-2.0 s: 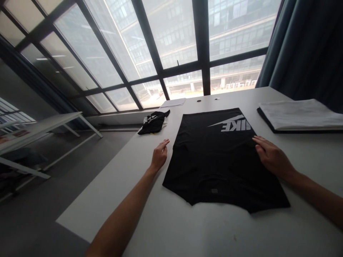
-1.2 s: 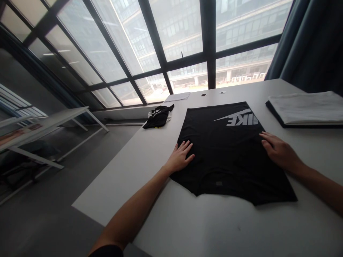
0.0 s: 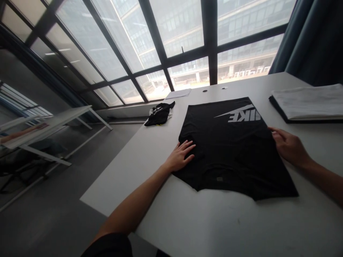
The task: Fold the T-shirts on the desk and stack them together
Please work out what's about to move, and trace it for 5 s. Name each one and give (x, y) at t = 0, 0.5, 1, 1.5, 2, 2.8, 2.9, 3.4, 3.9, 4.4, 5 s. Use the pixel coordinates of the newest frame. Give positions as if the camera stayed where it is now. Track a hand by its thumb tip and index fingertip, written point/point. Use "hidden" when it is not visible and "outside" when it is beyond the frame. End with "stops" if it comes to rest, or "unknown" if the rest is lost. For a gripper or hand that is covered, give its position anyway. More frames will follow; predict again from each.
left hand: (194, 156)/(196, 146) (182, 148)/(188, 143) (187, 157)/(189, 148) (197, 161)/(201, 146) (197, 157)/(200, 144) (191, 158)/(194, 148) (187, 152)/(190, 142) (187, 149)/(186, 140) (186, 149)/(186, 139) (185, 152)/(184, 143) (180, 142)/(182, 136)
right hand: (274, 133)/(267, 128) (273, 134)/(267, 129) (273, 134)/(267, 129) (269, 135)/(264, 130) (265, 137)/(260, 131) (267, 137)/(262, 130) (267, 137)/(261, 131) (265, 137)/(260, 131) (259, 141)/(256, 132) (249, 148)/(245, 136) (290, 126)/(280, 121)

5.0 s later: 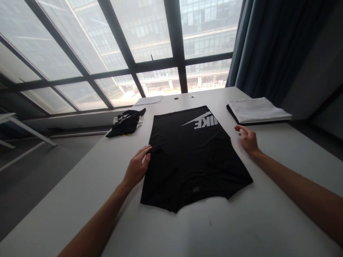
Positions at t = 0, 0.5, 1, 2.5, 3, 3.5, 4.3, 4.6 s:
black Nike T-shirt: (189, 153) (189, 153) (189, 153) (189, 153) (189, 153) (189, 158) (188, 148) (189, 145)
left hand: (151, 154)/(153, 147) (150, 157)/(153, 150) (158, 163)/(157, 153) (160, 161)/(160, 152) (161, 191)/(167, 183) (156, 210)/(161, 206) (157, 164)/(158, 166) (155, 158)/(156, 158)
right hand: (242, 129)/(235, 126) (235, 133)/(229, 129) (234, 132)/(228, 129) (221, 145)/(215, 139) (227, 161)/(222, 159) (245, 189)/(232, 176) (226, 148)/(225, 151) (222, 143)/(223, 146)

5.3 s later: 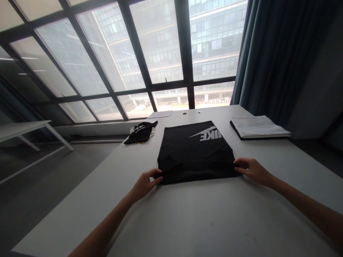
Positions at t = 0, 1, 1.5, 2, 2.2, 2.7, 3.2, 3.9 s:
left hand: (162, 177)/(162, 174) (164, 155)/(162, 155) (167, 154)/(166, 153) (167, 155)/(166, 154) (166, 154)/(166, 153) (177, 152)/(178, 147) (194, 161)/(194, 151) (194, 159)/(194, 151)
right hand: (234, 169)/(233, 166) (227, 145)/(227, 143) (225, 143)/(225, 141) (221, 143)/(221, 141) (220, 143)/(220, 141) (213, 141)/(211, 137) (205, 154)/(207, 147) (211, 151)/(211, 146)

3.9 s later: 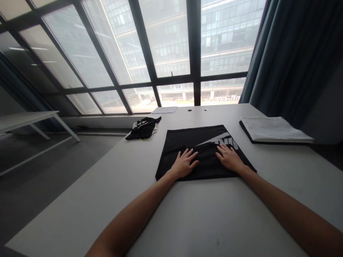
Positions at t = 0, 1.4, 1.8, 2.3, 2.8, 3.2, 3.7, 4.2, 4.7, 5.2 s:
left hand: (199, 161)/(198, 152) (178, 153)/(179, 150) (186, 156)/(186, 149) (187, 156)/(186, 149) (189, 158)/(187, 150) (187, 157)/(186, 149) (187, 159)/(186, 151) (191, 162)/(190, 153) unknown
right hand: (216, 153)/(217, 147) (210, 154)/(207, 145) (222, 151)/(221, 146) (223, 147)/(220, 137) (222, 153)/(221, 145) (226, 148)/(222, 139) (221, 152)/(220, 143) (223, 149)/(222, 138) (220, 155)/(218, 148) (224, 149)/(222, 143)

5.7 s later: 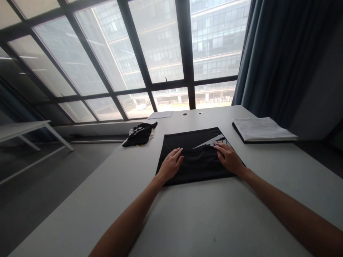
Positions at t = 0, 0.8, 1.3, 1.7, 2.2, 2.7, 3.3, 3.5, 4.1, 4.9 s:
black Nike T-shirt: (197, 156) (196, 157) (197, 158) (198, 171) (198, 161) (197, 160) stops
left hand: (183, 157)/(183, 148) (156, 186)/(162, 182) (154, 186)/(159, 185) (141, 195)/(146, 195) (153, 148)/(154, 146) (162, 146)/(163, 148) (183, 150)/(183, 144) (196, 161)/(194, 153) (200, 165)/(194, 152) (179, 150)/(177, 145)
right hand: (218, 152)/(212, 147) (243, 173)/(237, 172) (248, 177)/(242, 178) (263, 189)/(258, 187) (235, 136)/(233, 136) (223, 138)/(223, 139) (204, 146)/(203, 142) (196, 158)/(196, 151) (209, 149)/(209, 143) (219, 148)/(222, 142)

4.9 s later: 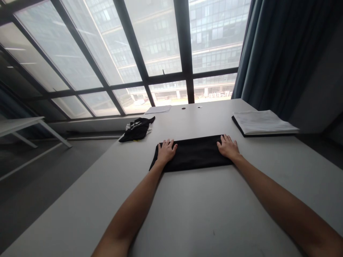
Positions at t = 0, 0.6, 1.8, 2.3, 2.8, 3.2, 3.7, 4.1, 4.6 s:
left hand: (177, 144)/(175, 140) (190, 152)/(188, 143) (184, 164)/(183, 164) (187, 172)/(187, 171) (188, 161)/(186, 151) (165, 157)/(166, 151) (178, 146)/(177, 140) (196, 148)/(192, 143) (205, 147)/(200, 140)
right hand: (218, 142)/(221, 136) (218, 142)/(221, 136) (217, 142)/(220, 136) (218, 142)/(221, 136) (218, 142)/(221, 136) (218, 142)/(221, 136) (218, 142)/(221, 136) (218, 142)/(221, 136) (231, 138)/(231, 140)

